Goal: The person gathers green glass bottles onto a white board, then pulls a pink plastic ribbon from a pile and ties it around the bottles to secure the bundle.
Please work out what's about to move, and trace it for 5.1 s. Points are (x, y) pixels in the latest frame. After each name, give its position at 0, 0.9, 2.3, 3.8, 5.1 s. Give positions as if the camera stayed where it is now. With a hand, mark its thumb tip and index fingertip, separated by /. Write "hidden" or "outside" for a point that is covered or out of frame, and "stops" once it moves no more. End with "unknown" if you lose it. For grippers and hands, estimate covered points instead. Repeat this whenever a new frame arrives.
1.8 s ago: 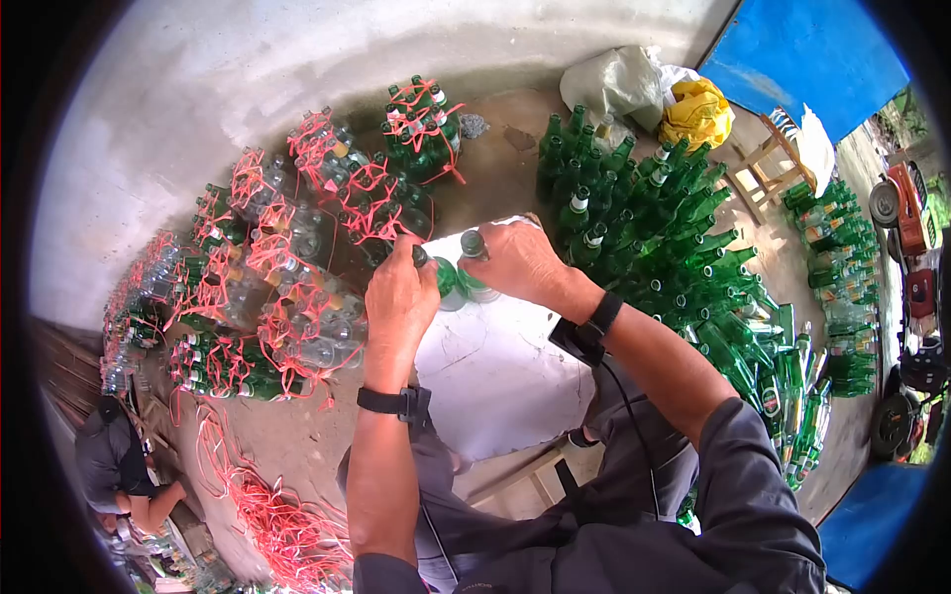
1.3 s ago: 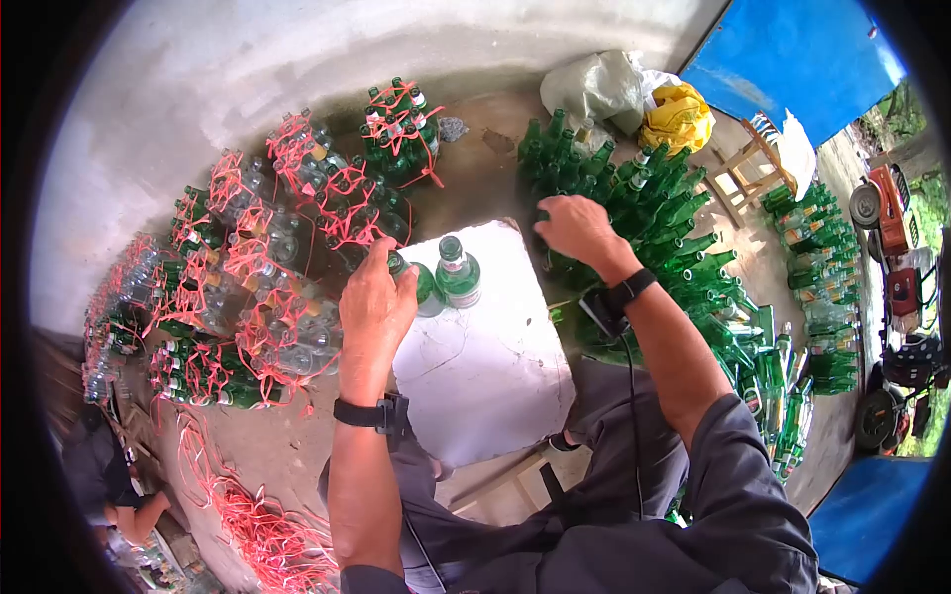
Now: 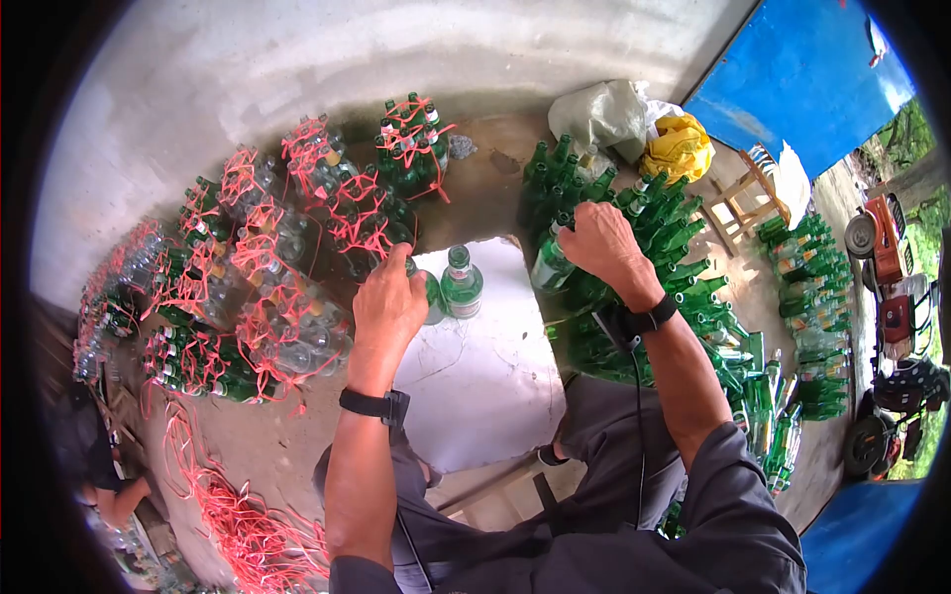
green glass bottle: (554, 261) (502, 277) stops
green glass bottle: hidden hidden (556, 253) (476, 379) (426, 334)
left hand: (419, 278)/(405, 251) (422, 278)/(405, 251) (420, 278)/(401, 245) (491, 393)/(493, 369) (426, 333)/(403, 311)
right hand: (572, 232)/(585, 232) (510, 257)/(528, 249) (557, 246)/(561, 244) (492, 400)/(501, 387) (487, 429)/(504, 411)

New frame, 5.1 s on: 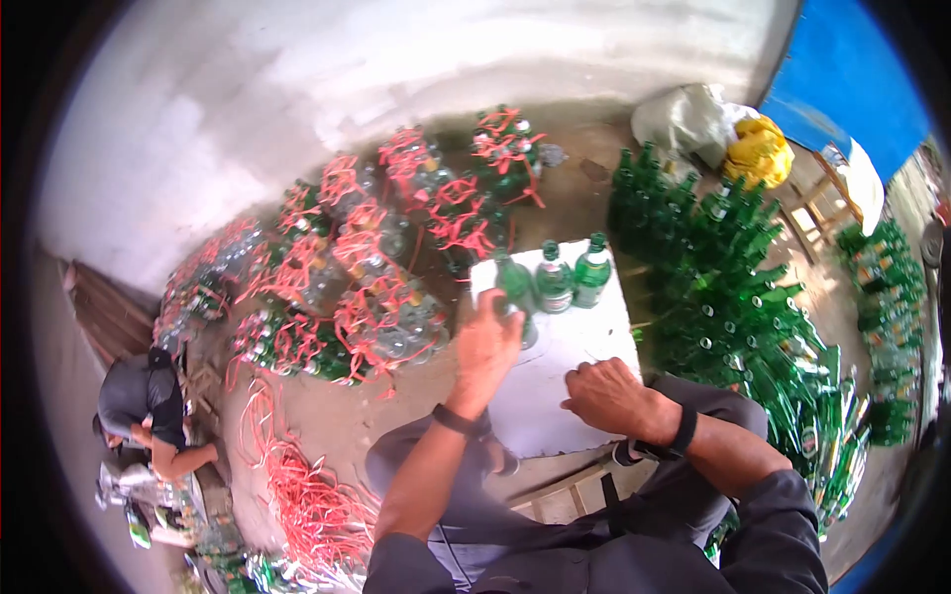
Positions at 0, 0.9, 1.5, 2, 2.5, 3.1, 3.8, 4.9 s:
left hand: (518, 317)/(499, 297) (481, 344)/(444, 309) (499, 387)/(480, 357) (485, 383)/(468, 359) (495, 389)/(481, 363) (519, 383)/(505, 359) (541, 396)/(533, 371) (546, 406)/(540, 383)
right hand: (566, 408)/(583, 393) (558, 405)/(540, 352) unknown

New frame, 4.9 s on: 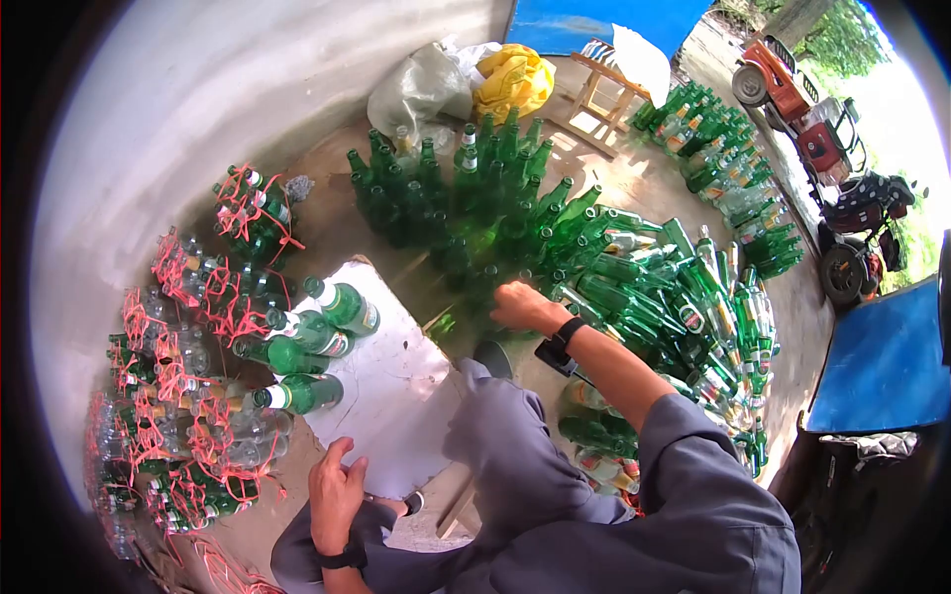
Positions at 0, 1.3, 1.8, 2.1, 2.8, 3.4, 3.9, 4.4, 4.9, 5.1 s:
green glass bottle: hidden (350, 375) (320, 383) (316, 381) (321, 375) (315, 368) stops
green glass bottle: hidden hidden hidden hidden hidden hidden hidden (399, 236) (388, 261) (383, 291)
left hand: (364, 463)/(348, 443) (283, 394)/(247, 365) (285, 394)/(257, 362) (282, 396)/(260, 364) (282, 381)/(261, 370) (283, 380)/(263, 369) (292, 385)/(263, 366) (286, 379)/(265, 369) (281, 381)/(266, 388) (285, 382)/(269, 381)
right hand: (497, 316)/(506, 308) (332, 374)/(360, 354) (300, 388)/(319, 376) (297, 387)/(316, 375) (313, 384)/(319, 363) (369, 220)/(374, 198) (376, 208)/(374, 187) (373, 226)/(385, 215) (384, 240)/(399, 223) (377, 270)/(395, 247)

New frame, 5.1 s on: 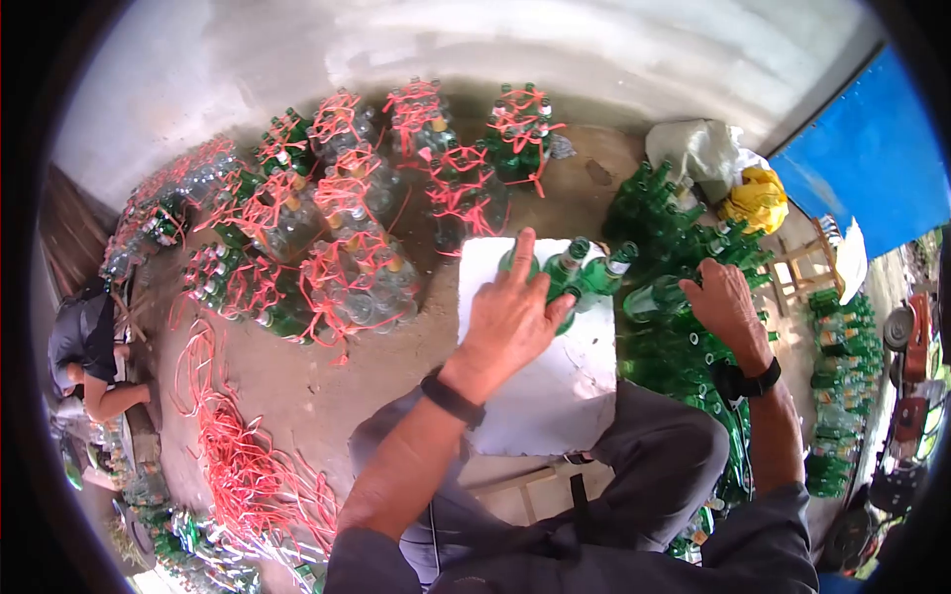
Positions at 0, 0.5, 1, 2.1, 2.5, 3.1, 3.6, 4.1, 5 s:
green glass bottle: (658, 298) (612, 331) (594, 319) stops
green glass bottle: hidden hidden hidden hidden hidden hidden (630, 224) (632, 254) (636, 376)
left hand: (565, 303)/(538, 288) (563, 305)/(541, 290) (568, 300)/(545, 282) (545, 269)/(527, 242) (545, 313)/(535, 273) (531, 316)/(522, 263) (531, 320)/(526, 279) (533, 333)/(527, 292) (509, 325)/(498, 297)
right hand: (685, 285)/(705, 282) (635, 321)/(659, 316) (608, 314)/(632, 310) (642, 329)/(651, 314) (660, 294)/(670, 286) (639, 206)/(646, 185) (636, 208)/(634, 204) (639, 247)/(645, 249) (663, 381)/(681, 375)

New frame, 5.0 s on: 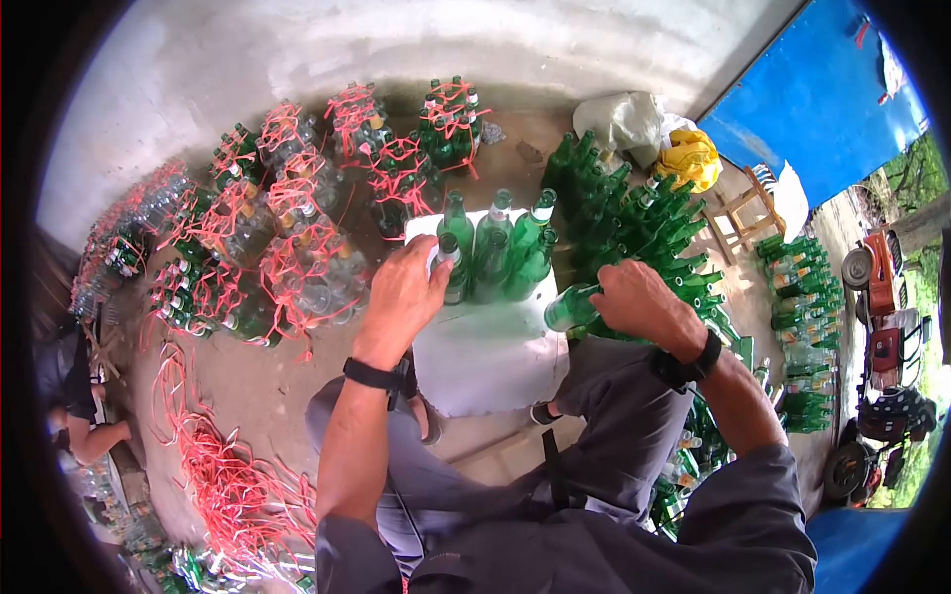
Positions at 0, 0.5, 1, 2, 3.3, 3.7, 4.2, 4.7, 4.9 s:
green glass bottle: (574, 307) (482, 334) (457, 316) (454, 304) (466, 305) stops
left hand: (445, 265)/(433, 242) (430, 267)/(415, 246) (428, 264)/(415, 243) (450, 257)/(439, 231) (498, 284)/(476, 235) (496, 298)/(479, 248) (475, 274)/(468, 226) (483, 275)/(474, 235) (481, 277)/(474, 233)
right hand: (595, 300)/(613, 294) (504, 331)/(511, 327) (463, 309)/(479, 304) (452, 300)/(470, 289) (591, 260)/(590, 245) (586, 174)/(594, 170) (562, 150)/(566, 131) (560, 154)/(559, 149) (550, 163)/(552, 163)

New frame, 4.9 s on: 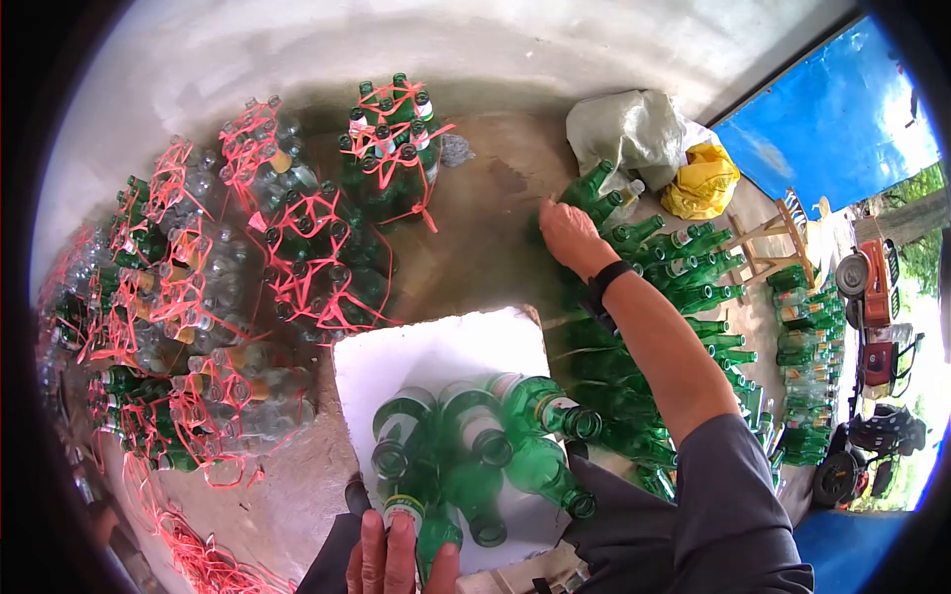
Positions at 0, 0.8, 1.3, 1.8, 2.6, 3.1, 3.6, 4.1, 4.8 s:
green glass bottle: (547, 230) (615, 351) (657, 569) outside outside (516, 559) (506, 534) (505, 533) (509, 541)
left hand: outside/(448, 548) outside/(404, 566) outside/(434, 558) (481, 593)/(425, 548) (490, 593)/(445, 547) outside/(381, 547) outside/(397, 507) outside/(540, 562) outside/(524, 561)
right hand: (552, 225)/(553, 223) (629, 330)/(652, 318) (680, 529)/(710, 512) (547, 592)/(573, 576) (523, 585)/(550, 564) (540, 553)/(549, 521) (509, 553)/(519, 520) (502, 554)/(506, 518) (550, 530)/(550, 509)

